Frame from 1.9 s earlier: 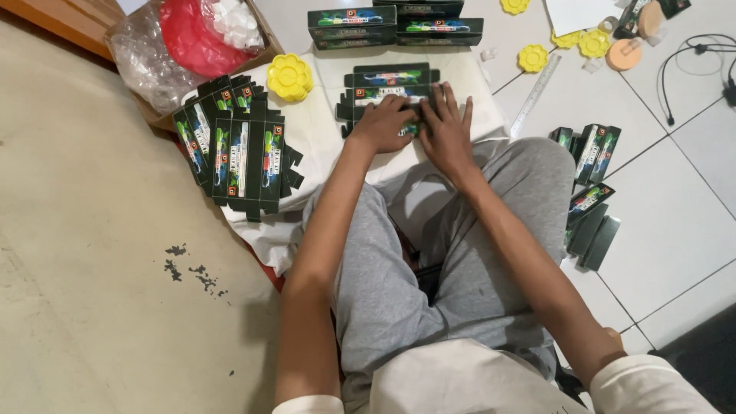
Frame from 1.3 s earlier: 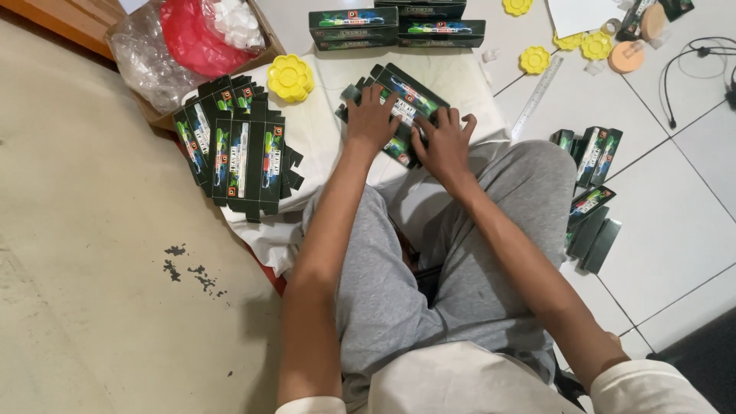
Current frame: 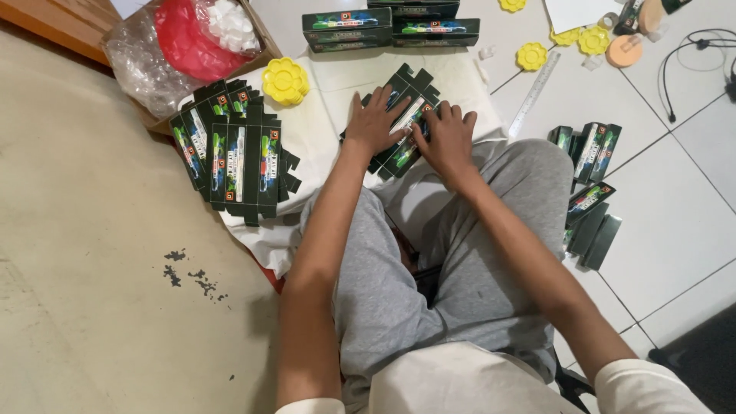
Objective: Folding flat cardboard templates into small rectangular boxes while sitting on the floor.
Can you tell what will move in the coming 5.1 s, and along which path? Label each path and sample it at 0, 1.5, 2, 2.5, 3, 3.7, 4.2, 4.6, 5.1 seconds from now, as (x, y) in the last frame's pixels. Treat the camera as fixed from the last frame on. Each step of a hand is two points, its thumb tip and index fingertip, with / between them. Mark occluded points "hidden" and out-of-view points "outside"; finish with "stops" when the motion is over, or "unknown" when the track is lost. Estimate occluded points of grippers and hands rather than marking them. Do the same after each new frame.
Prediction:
left hand: (407, 128)/(408, 99) (413, 121)/(404, 94) (415, 119)/(420, 93) (419, 118)/(419, 92) (403, 123)/(412, 94) (409, 124)/(410, 95) stops
right hand: (413, 125)/(426, 118) (439, 89)/(442, 71) (428, 84)/(432, 67) (430, 82)/(429, 68) (412, 90)/(408, 84) (420, 88)/(419, 74) (415, 92)/(413, 64) (417, 100)/(415, 72) (419, 107)/(415, 84)

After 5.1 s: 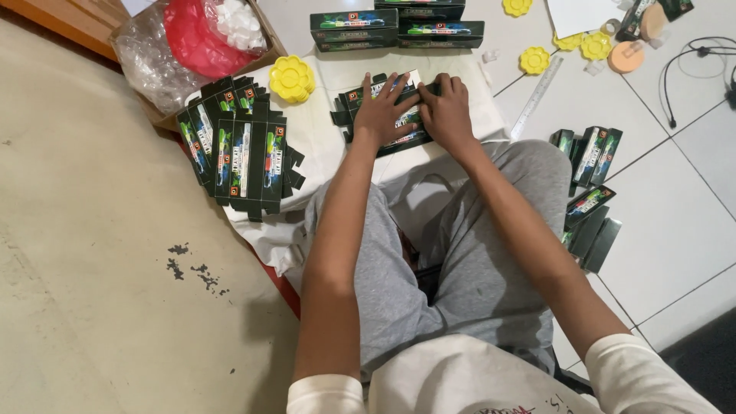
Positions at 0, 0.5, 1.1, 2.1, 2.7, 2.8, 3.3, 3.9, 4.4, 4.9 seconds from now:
right hand: (423, 106)/(420, 84) (420, 110)/(420, 84) (411, 84)/(422, 64) (416, 91)/(423, 88) (413, 84)/(420, 64) (411, 85)/(419, 64) (413, 84)/(424, 92) (422, 84)/(426, 98) (407, 85)/(415, 69) (412, 88)/(413, 73)

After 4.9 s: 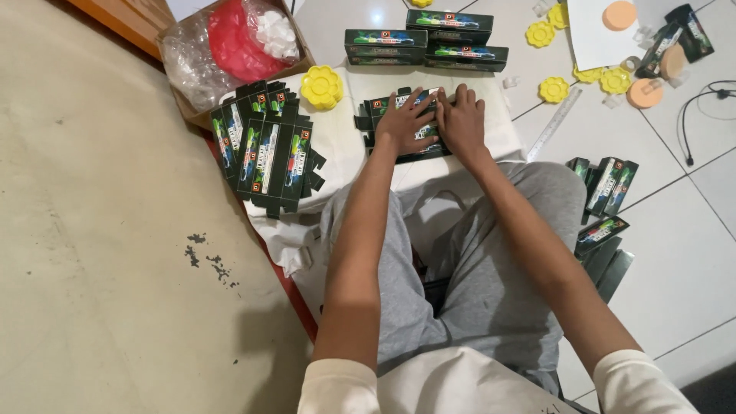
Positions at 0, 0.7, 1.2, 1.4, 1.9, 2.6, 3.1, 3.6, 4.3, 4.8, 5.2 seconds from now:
right hand: (436, 103)/(438, 90) (448, 123)/(440, 102) (449, 107)/(448, 92) (440, 104)/(446, 83) (442, 100)/(443, 82) (443, 113)/(447, 106) (441, 114)/(445, 84) (446, 117)/(443, 96) (450, 104)/(450, 103) (440, 94)/(439, 86) (438, 95)/(441, 96)

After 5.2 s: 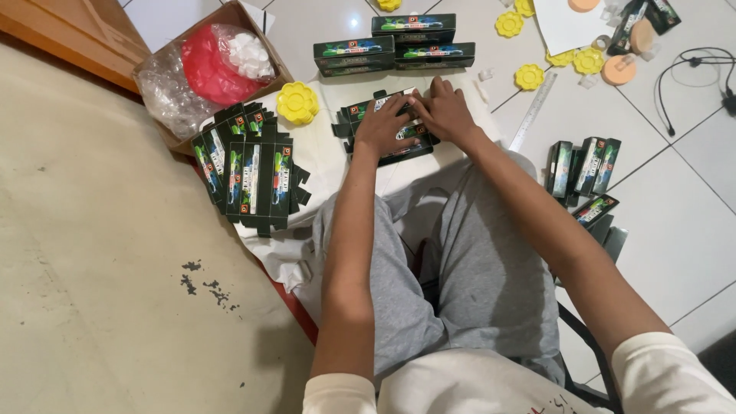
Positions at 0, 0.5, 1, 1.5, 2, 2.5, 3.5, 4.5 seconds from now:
right hand: (409, 99)/(414, 100) (415, 99)/(423, 116) (426, 93)/(423, 94) (408, 102)/(413, 85) (411, 102)/(418, 113) (418, 95)/(421, 102) (407, 107)/(411, 88) (425, 103)/(422, 100)

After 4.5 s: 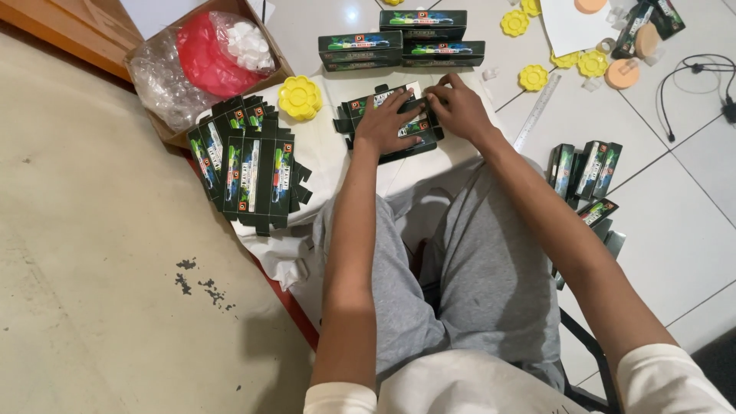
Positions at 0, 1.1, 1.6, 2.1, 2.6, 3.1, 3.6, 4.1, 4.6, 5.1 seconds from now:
right hand: (432, 97)/(428, 94) (421, 101)/(420, 100) (425, 99)/(428, 110) (424, 100)/(421, 94) (432, 114)/(427, 93) (445, 107)/(439, 88) (440, 102)/(443, 90) (432, 106)/(428, 81) (421, 116)/(417, 109) (417, 108)/(416, 91)

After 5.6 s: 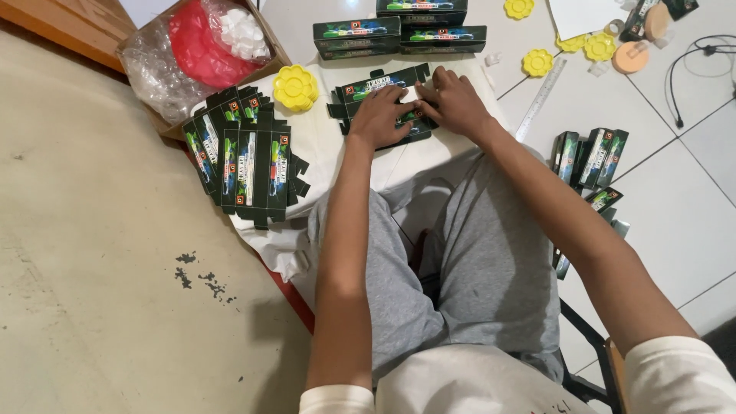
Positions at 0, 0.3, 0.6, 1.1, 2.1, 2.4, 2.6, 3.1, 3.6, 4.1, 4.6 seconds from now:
left hand: (409, 123)/(413, 105) (408, 125)/(413, 103) (410, 118)/(409, 97) (412, 119)/(409, 88) (412, 123)/(410, 93) (412, 125)/(411, 93) (409, 127)/(409, 96) (409, 130)/(410, 98) (410, 128)/(410, 98) stops
right hand: (419, 102)/(417, 86) (420, 105)/(419, 95) (423, 105)/(421, 94) (422, 98)/(419, 84) (417, 102)/(417, 92) (421, 106)/(422, 98) (424, 104)/(422, 98) (414, 101)/(416, 76) (414, 97)/(416, 81) (420, 105)/(419, 93) (432, 92)/(429, 86)

